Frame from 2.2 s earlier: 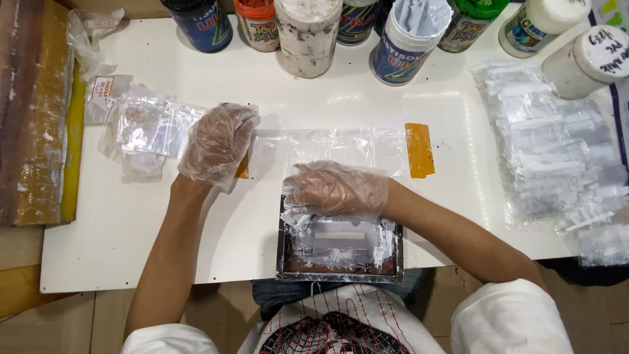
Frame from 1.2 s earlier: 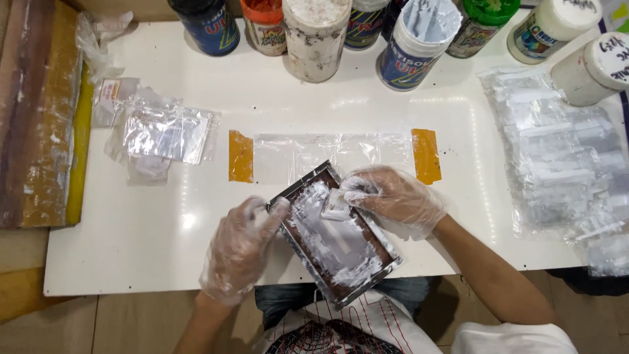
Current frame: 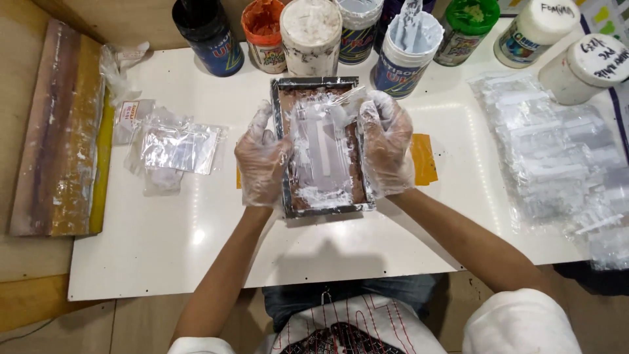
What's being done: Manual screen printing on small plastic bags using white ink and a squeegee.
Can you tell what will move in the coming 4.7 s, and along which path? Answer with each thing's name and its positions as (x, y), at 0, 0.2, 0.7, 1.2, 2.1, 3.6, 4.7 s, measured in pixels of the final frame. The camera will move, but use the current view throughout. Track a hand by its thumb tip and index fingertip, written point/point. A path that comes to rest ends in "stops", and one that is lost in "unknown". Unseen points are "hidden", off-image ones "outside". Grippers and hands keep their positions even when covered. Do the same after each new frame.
small black-framed printing screen: (321, 148) (319, 144) (263, 143) (260, 151) (268, 164) (260, 164) (265, 164)
small ink-covered squeegee: (352, 102) (354, 98) (276, 112) (264, 111) (265, 137) (291, 70) (251, 143)
left hand: (293, 137)/(265, 107) (293, 134)/(280, 131) (232, 133)/(222, 139) (233, 138)/(225, 130) (236, 154)/(227, 152) (221, 158)/(218, 157) (224, 162)/(221, 174)
right hand: (362, 103)/(355, 98) (372, 92)/(361, 91) (281, 107)/(289, 112) (261, 122)/(264, 111) (270, 134)/(267, 122) (304, 67)/(304, 63) (262, 136)/(258, 138)

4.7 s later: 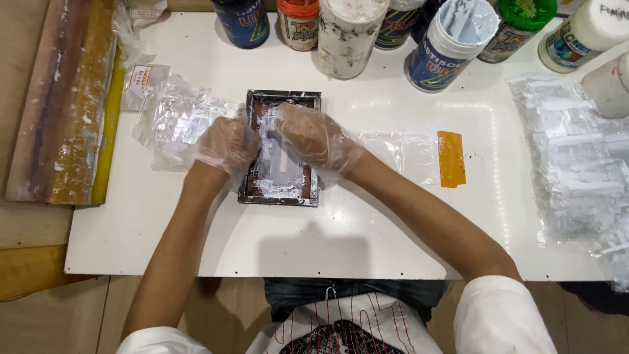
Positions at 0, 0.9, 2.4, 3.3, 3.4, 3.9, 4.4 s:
small ink-covered squeegee: (274, 126) (267, 128) (285, 123) (288, 146) (288, 130) (270, 156) (351, 104)
left hand: (240, 143)/(235, 155) (245, 137)/(243, 150) (248, 134)/(244, 149) (252, 133)/(247, 147) (255, 134)/(245, 146) (249, 138)/(244, 151) (247, 127)/(239, 140)
right hand: (287, 119)/(282, 121) (272, 137)/(269, 136) (300, 121)/(296, 115) (306, 142)/(306, 149) (304, 127)/(300, 133) (311, 186)/(297, 158) (362, 97)/(364, 98)

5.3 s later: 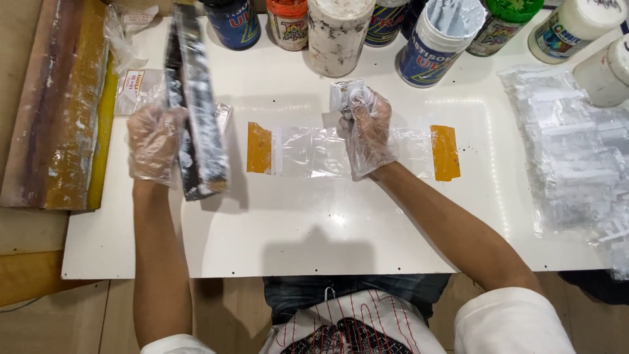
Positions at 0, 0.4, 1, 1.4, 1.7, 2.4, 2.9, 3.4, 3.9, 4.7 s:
small black-framed printing screen: (197, 103) (296, 141) (313, 150) (313, 152) (311, 152) (311, 153) (310, 150) (310, 149) (312, 150) (294, 139)
small ink-covered squeegee: (343, 95) (378, 80) (357, 91) (337, 100) (313, 117) (304, 123) (306, 140) (311, 182) (347, 108) (379, 104)
left hand: (191, 103)/(183, 108) (268, 123)/(263, 126) (282, 139)/(270, 145) (281, 141)/(272, 150) (278, 142)/(271, 155) (275, 137)/(271, 148) (279, 128)/(272, 145) (279, 140)/(272, 142) (283, 135)/(272, 121) (260, 133)/(249, 144)
right hand: (349, 94)/(354, 101) (385, 85)/(382, 95) (368, 90)/(367, 91) (335, 92)/(335, 94) (318, 117)/(319, 104) (300, 119)/(308, 117) (318, 140)/(316, 142) (313, 188)/(310, 191) (349, 107)/(353, 118) (386, 107)/(388, 113)

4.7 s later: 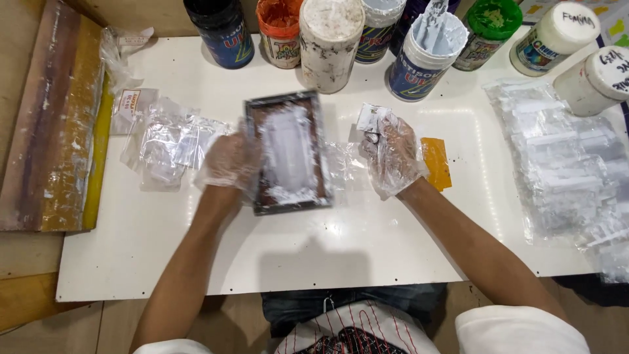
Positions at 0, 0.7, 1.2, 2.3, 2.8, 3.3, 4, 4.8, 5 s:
small black-framed printing screen: (288, 152) (270, 137) (348, 158) stops
small ink-covered squeegee: (371, 118) (409, 104) (413, 103) (371, 118) (353, 122) (345, 138) (341, 138) (359, 190) (367, 151)
left hand: (255, 148)/(245, 158) (246, 134)/(244, 131) (309, 158)/(300, 165) (322, 152)/(313, 165) (320, 149)/(313, 165) (321, 145)/(314, 164) (322, 138)/(316, 162) stops
right hand: (377, 121)/(379, 126) (419, 99)/(412, 104) (420, 94)/(417, 98) (375, 112)/(380, 109) (360, 124)/(363, 112) (352, 142)/(348, 145) (343, 148)/(339, 144) (361, 187)/(359, 195) (364, 153)/(357, 161)

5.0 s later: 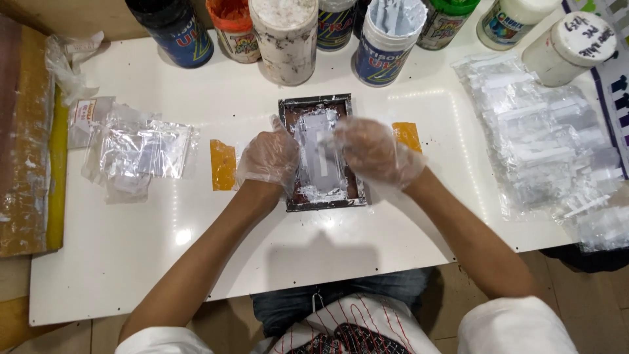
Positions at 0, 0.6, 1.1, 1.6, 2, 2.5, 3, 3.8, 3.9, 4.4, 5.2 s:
small black-framed printing screen: (322, 152) (322, 153) (322, 155) (324, 150) (323, 152) (322, 151) (323, 153) (301, 140) (285, 137) (242, 123) (325, 165)
small ink-covered squeegee: (331, 143) (317, 150) (328, 187) (333, 125) (335, 132) (319, 140) (340, 151) (381, 101) (385, 101) (389, 102) (376, 118)
left hand: (287, 129)/(289, 159) (284, 125)/(289, 158) (284, 122)/(291, 158) (284, 119)/(292, 157) (280, 116)/(290, 157) (276, 114)/(290, 158) (283, 122)/(290, 156) (264, 131)/(258, 139) (249, 128)/(242, 134) (213, 120)/(205, 131) (283, 145)/(279, 139)
right hand: (329, 144)/(322, 154) (319, 140)/(323, 156) (339, 184)/(328, 181) (341, 131)/(335, 119) (362, 121)/(347, 123) (318, 142)/(313, 148) (350, 175)/(341, 168) (392, 97)/(394, 95) (393, 95)/(394, 93) (397, 95)/(400, 99) (379, 107)/(387, 115)

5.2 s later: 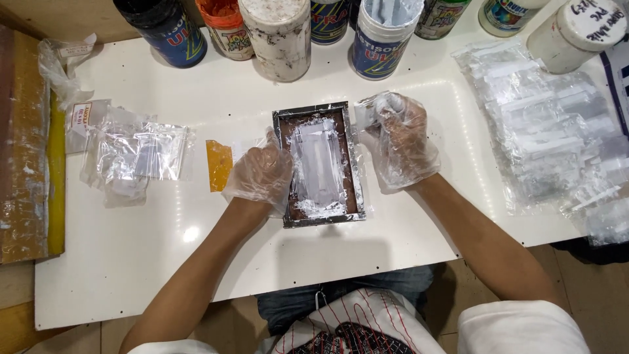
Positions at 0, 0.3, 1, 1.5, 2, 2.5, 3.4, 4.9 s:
small black-framed printing screen: (318, 164) (319, 164) (320, 162) (306, 152) (288, 133) (364, 144) (369, 150) (365, 150)
small ink-covered squeegee: (367, 114) (346, 129) (331, 137) (366, 107) (407, 89) (399, 96) (401, 95) (350, 121)
left hand: (274, 145)/(271, 139) (280, 144)/(275, 139) (281, 146)/(273, 143) (270, 144)/(260, 142) (246, 133)/(239, 134) (308, 129)/(294, 136) (317, 137)/(299, 138) (320, 146)/(301, 138)
right hand: (369, 103)/(377, 111) (345, 119)/(343, 128) (329, 131)/(327, 133) (359, 129)/(369, 124) (422, 82)/(420, 81) (412, 80)/(409, 88) (401, 87)/(398, 102) (358, 119)/(360, 128)

